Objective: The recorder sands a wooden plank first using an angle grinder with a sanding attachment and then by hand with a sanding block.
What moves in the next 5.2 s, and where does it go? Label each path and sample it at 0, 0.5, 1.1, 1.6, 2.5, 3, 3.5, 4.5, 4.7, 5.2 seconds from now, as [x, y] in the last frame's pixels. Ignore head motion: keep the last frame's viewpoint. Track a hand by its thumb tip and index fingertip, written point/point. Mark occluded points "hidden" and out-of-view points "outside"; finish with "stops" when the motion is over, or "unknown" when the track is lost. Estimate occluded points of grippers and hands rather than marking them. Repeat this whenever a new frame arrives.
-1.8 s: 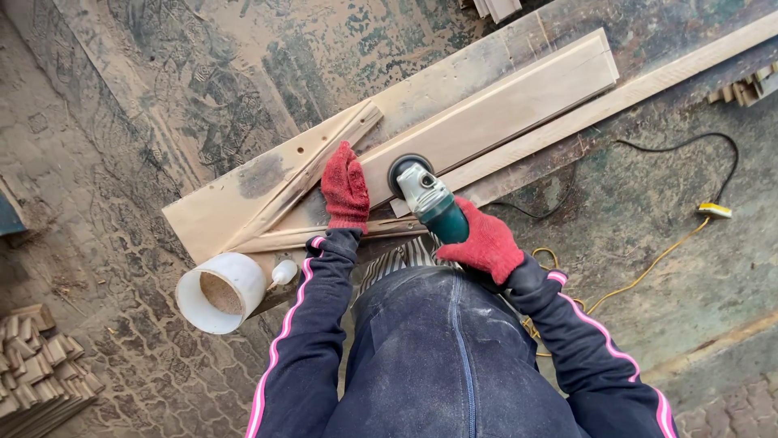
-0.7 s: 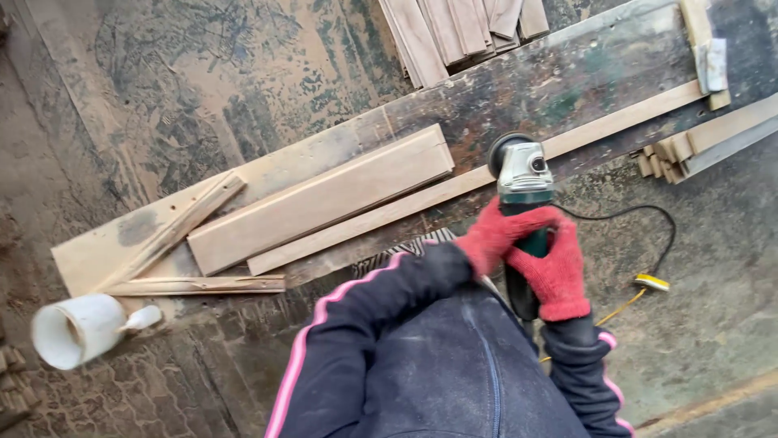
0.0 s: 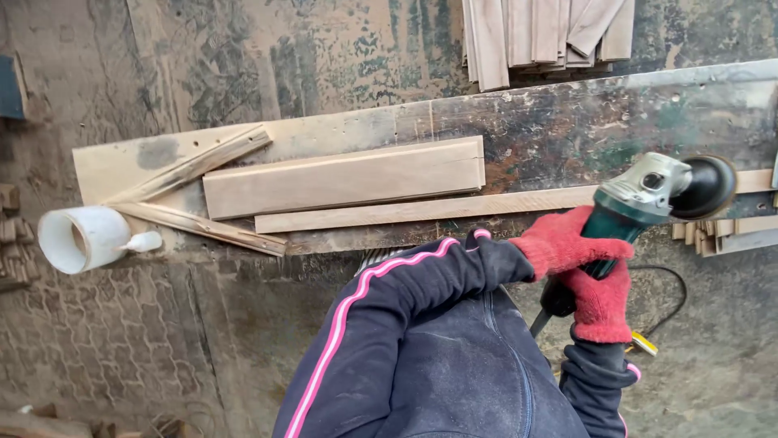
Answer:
teal angle grinder with sanding disc: [620, 217] [584, 172] [607, 152] [604, 141] [595, 164] [651, 140] stops
wide light wooden plank: [345, 178] [345, 178] [345, 178] [345, 178] [345, 178] [345, 178] [361, 147] [406, 127] [402, 141] [399, 137]
small grey-white sanding block: [770, 140] [770, 140] [770, 140] [770, 140] [751, 157] outside [444, 129] hidden hidden [434, 100]
left hand: [634, 254]/[609, 220] [593, 188]/[585, 180] [553, 196]/[548, 188] [601, 172]/[630, 158] [600, 187]/[629, 175] [559, 171]/[577, 154] [293, 152]/[288, 121] [331, 122]/[335, 98] [334, 125]/[340, 101] [331, 117]/[335, 93]
right hand: [563, 262]/[591, 252] [537, 214]/[574, 210] [592, 188]/[638, 170] [591, 182]/[626, 143] [699, 164]/[760, 152] outside [441, 151]/[438, 124] [449, 129]/[469, 102] [429, 133]/[458, 105] [385, 137]/[423, 101]

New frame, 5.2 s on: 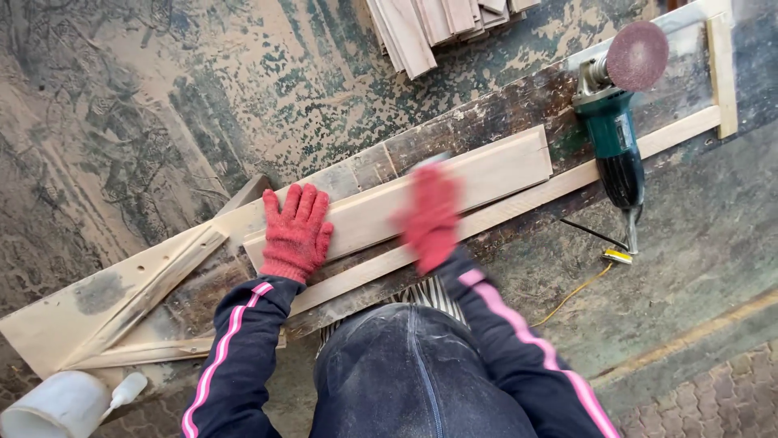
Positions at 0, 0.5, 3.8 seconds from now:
wide light wooden plank: [399, 204] [401, 203] [411, 194]
small grey-white sanding block: [429, 163] [492, 145] [532, 153]
right hand: [388, 213]/[417, 167] [440, 178]/[479, 144] [485, 186]/[500, 160]

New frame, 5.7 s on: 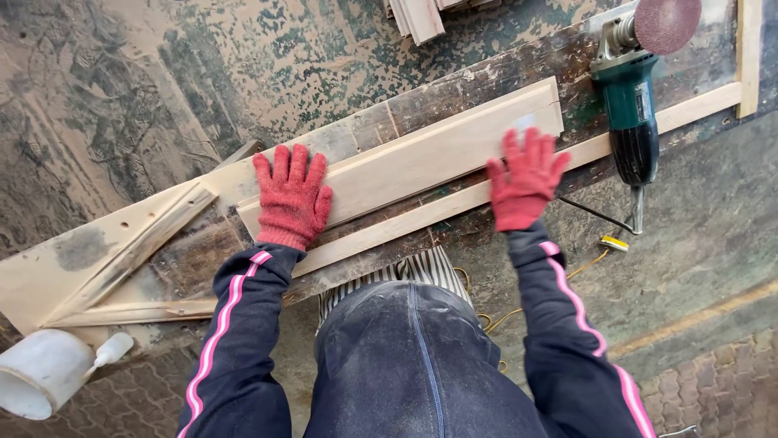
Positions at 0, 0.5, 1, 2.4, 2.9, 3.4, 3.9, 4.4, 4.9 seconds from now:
wide light wooden plank: [402, 165] [405, 163] [400, 166] [416, 179] [420, 186] [420, 182] [433, 178] [426, 176] [432, 170]
small grey-white sanding block: [524, 127] [524, 124] [532, 128] [531, 122] [535, 123] [540, 105] [564, 102] [545, 101] [562, 93]
left hand: [328, 187]/[320, 156] [331, 185]/[322, 155] [329, 186]/[321, 156] [344, 250]/[295, 201] [346, 250]/[302, 201] [347, 248]/[300, 200] [350, 247]/[303, 199] stops
right hand: [470, 167]/[491, 133] [470, 165]/[495, 130] [476, 163]/[499, 135] [476, 152]/[505, 123] [489, 157]/[510, 124] [501, 144]/[517, 112] [519, 138]/[535, 109] [502, 141]/[522, 111] [510, 130]/[535, 100]

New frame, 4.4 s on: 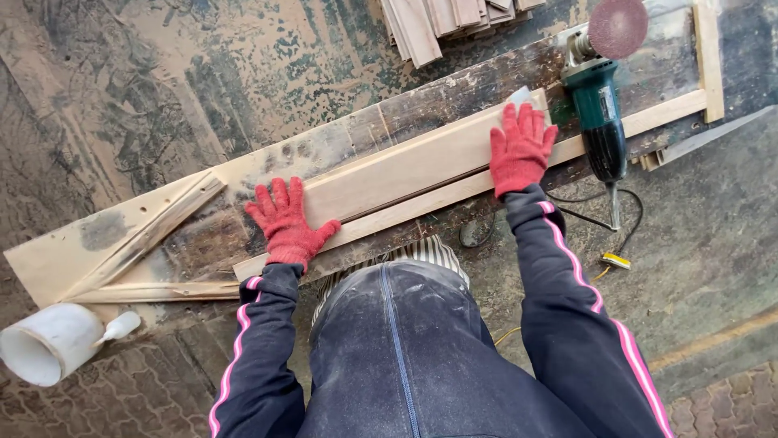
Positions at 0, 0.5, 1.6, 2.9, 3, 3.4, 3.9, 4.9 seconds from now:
wide light wooden plank: [411, 164] [417, 159] [413, 164] [370, 189] [366, 187] [357, 190] [356, 190] [350, 184]
small grey-white sanding block: [520, 99] [535, 91] hidden hidden hidden hidden hidden hidden
left hand: [338, 227]/[297, 180] [339, 225]/[296, 178] [338, 225]/[296, 178] [275, 192]/[239, 182] [274, 193]/[239, 182] [267, 193]/[235, 181] stops
right hand: [482, 135]/[500, 109] [489, 125]/[511, 99] [439, 173]/[451, 144] [399, 170]/[398, 133] [392, 170]/[395, 129] [317, 194]/[313, 153] [298, 211]/[294, 173] [352, 131]/[368, 94]

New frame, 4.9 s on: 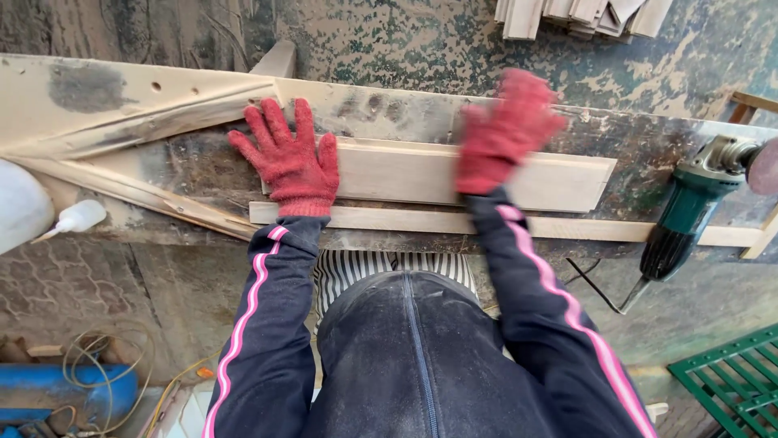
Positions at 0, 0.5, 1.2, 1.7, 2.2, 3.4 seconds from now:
wide light wooden plank: [439, 173] [441, 170] [445, 178] [445, 176] [446, 177] [426, 184]
small grey-white sanding block: hidden [577, 154] hidden hidden [564, 197] hidden
right hand: [466, 106]/[519, 80] [601, 119]/[664, 110] [551, 127]/[603, 114] [565, 146]/[627, 142] [575, 160]/[637, 154] [571, 148]/[624, 134]

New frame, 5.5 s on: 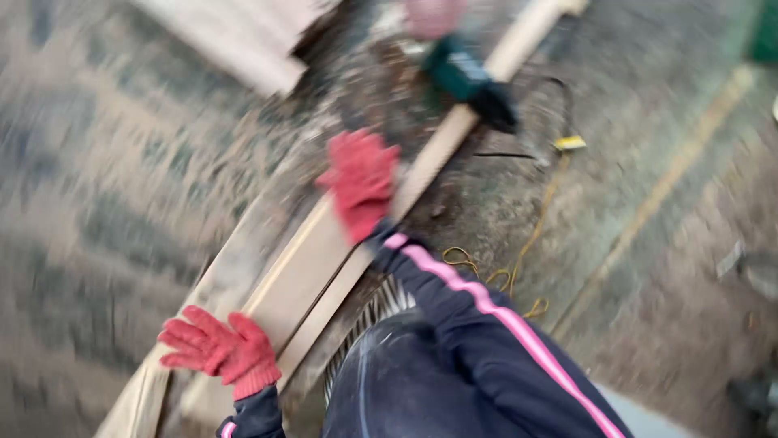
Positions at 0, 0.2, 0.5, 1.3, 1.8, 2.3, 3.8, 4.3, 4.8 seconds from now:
wide light wooden plank: [289, 292] [313, 266] [334, 265] [104, 313] [282, 330] [197, 339] [173, 239] [204, 247] [197, 249]
small grey-white sanding block: hidden hidden hidden hidden [479, 348] [406, 345] hidden hidden hidden
left hand: [239, 316]/[199, 305] [305, 278]/[271, 257] [340, 298]/[296, 275] [171, 329]/[192, 328] [255, 350]/[265, 335] [188, 375]/[190, 392] [98, 296]/[52, 266] [115, 309]/[85, 281] [108, 312]/[82, 287]
right hand: [391, 165]/[384, 148] [325, 169]/[353, 131] [385, 139]/[420, 125] [448, 252]/[450, 237] [499, 329]/[476, 282] [416, 305]/[405, 288] [231, 137]/[203, 102] [243, 113]/[280, 73] [271, 105]/[302, 67]

